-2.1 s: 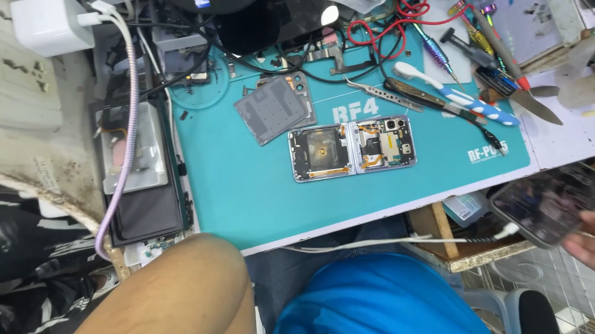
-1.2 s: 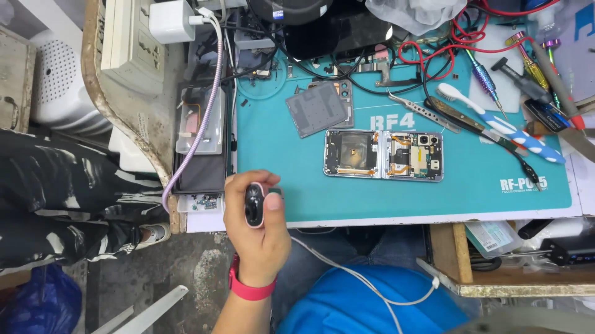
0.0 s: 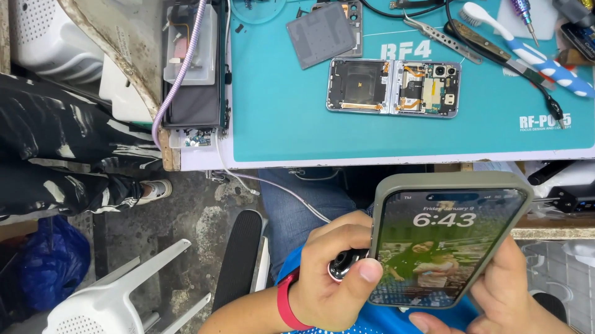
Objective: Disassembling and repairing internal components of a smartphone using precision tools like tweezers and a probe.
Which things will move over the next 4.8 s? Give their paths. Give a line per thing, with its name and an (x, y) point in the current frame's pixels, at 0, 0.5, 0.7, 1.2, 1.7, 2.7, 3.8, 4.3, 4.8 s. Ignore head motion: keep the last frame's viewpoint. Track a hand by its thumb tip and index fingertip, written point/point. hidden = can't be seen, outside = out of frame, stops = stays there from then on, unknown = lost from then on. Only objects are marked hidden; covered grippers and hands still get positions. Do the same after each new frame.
smartphone in gray-green case: (444, 241) (438, 242) (440, 240) (438, 243) (439, 243) (477, 254) (469, 244) (466, 239) (465, 238)
small red and black vape-like device: (346, 263) (345, 265) (344, 265) (347, 267) (347, 267) (348, 266) (369, 270) stops
left hand: (374, 260)/(391, 250) (371, 261)/(387, 249) (372, 259)/(387, 249) (376, 260)/(391, 252) (375, 263)/(387, 252) (364, 257)/(388, 230) (416, 267)/(393, 217) (410, 274)/(393, 220) (401, 273)/(391, 216)
right hand: (417, 312)/(457, 201) (419, 316)/(450, 205) (436, 302)/(461, 212) (443, 292)/(458, 208) (458, 299)/(430, 221) (437, 299)/(431, 281) (429, 289)/(428, 247) (437, 288)/(445, 217) (452, 286)/(433, 220)

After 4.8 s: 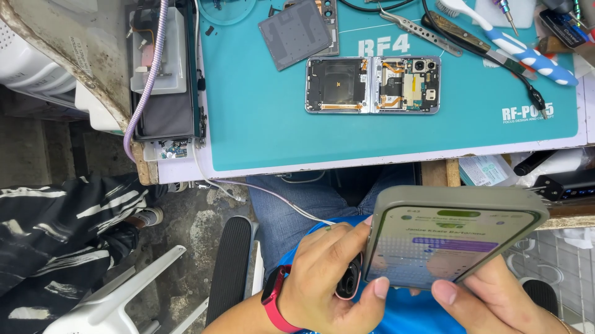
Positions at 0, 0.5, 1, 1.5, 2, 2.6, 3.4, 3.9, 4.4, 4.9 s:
smartphone in gray-green case: (448, 238) (446, 237) (443, 236) (422, 220) (427, 218) (425, 217) (425, 218) (424, 216) (438, 222) (513, 169)
white charging cable: hidden hidden hidden hidden (431, 282) (416, 283) (413, 282) (412, 282) (410, 293) (413, 241)
small red and black vape-like device: (349, 280) (348, 279) (346, 277) (347, 265) (361, 259) (356, 257) (355, 256) (354, 255) (361, 257) (375, 259)
left hand: (384, 280)/(371, 221) (383, 278)/(372, 223) (376, 275)/(369, 222) (371, 258)/(378, 222) (386, 250)/(390, 221) (380, 246)/(386, 216) (378, 245)/(387, 217) (377, 243)/(385, 217) (384, 247)/(394, 218) (409, 250)/(408, 251)
right hand: (439, 287)/(418, 219) (451, 265)/(434, 214) (448, 272)/(425, 217) (468, 266)/(490, 208) (478, 264)/(489, 211) (469, 263)/(482, 204) (467, 265)/(480, 206) (463, 266)/(481, 206) (479, 258)/(440, 201) (518, 225)/(529, 151)

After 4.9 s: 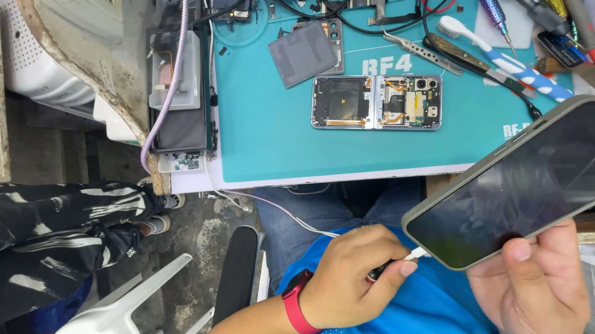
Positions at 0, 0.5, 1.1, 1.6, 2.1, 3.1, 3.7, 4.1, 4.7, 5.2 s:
smartphone in gray-green case: (511, 186) (508, 195) (367, 284) (333, 258) (324, 256) (308, 244) (316, 233) (338, 232) (346, 241) (349, 246)
white charging cable: (414, 254) (410, 269) (419, 276) (425, 281) (448, 284) (431, 270) (431, 268) (413, 287) (406, 297) (399, 307)
left hand: (409, 263)/(410, 264) (394, 269)/(405, 256) (293, 300)/(415, 237) (241, 320)/(333, 183) (217, 328)/(318, 196) (203, 271)/(304, 152) (199, 265)/(304, 149) (236, 246)/(342, 150) (253, 248)/(366, 172) (265, 246)/(384, 177)
right hand: (516, 240)/(526, 168) (518, 254)/(529, 172) (420, 305)/(402, 250) (416, 277)/(421, 266) (438, 282)/(430, 279) (426, 279)/(429, 248) (440, 267)/(424, 269) (416, 281)/(390, 258) (410, 291)/(381, 297) (410, 304)/(376, 237)

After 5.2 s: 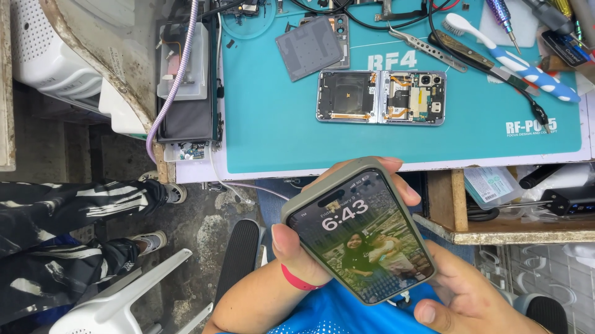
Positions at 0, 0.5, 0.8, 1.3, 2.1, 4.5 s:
smartphone in gray-green case: (358, 232) (360, 234) (360, 234) (361, 234) (493, 230) hidden
white charging cable: (403, 298) (402, 299) (402, 300) (400, 296) (457, 313) (428, 176)
left hand: (275, 229)/(393, 166) (275, 233)/(399, 169) (276, 234)/(400, 169) (282, 241)/(403, 174) (500, 231)/(485, 238) unknown
right hand: (415, 293)/(381, 230) (415, 296)/(380, 231) (415, 300)/(378, 233) (422, 292)/(411, 233) (495, 268)/(506, 208) (531, 33)/(531, 20)

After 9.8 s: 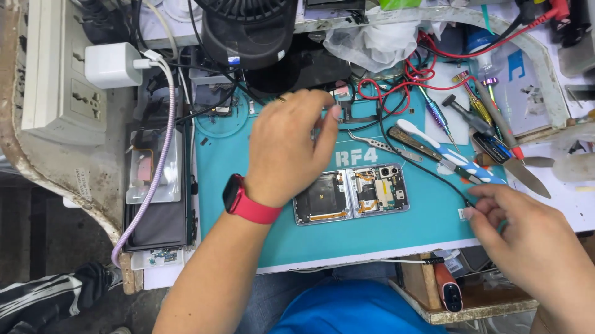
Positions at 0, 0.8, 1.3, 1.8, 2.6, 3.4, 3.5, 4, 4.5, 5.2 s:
black test lead with clip: (470, 205) (327, 119) (325, 148) (343, 165) (353, 149) (360, 158) stops
gray and red multimeter probe: (500, 122) (497, 116) (488, 113) (477, 123) (462, 152) (462, 157) (462, 157) (455, 162) (450, 164) (448, 165)
left hand: (336, 110)/(329, 115) (329, 102)/(334, 124) (335, 113)/(332, 121) (353, 135)/(354, 126) (360, 154)/(362, 150) (360, 164)/(365, 164) (358, 163)/(364, 163) (356, 166)/(361, 164) stops
right hand: (473, 212)/(471, 193) (506, 136)/(499, 110) (503, 144)/(508, 109) (486, 155)/(462, 154) (419, 174)/(435, 170) (426, 162)/(416, 163) (426, 161)/(417, 165) (415, 169)/(412, 166) (409, 170)/(408, 168) (407, 171)/(407, 168)

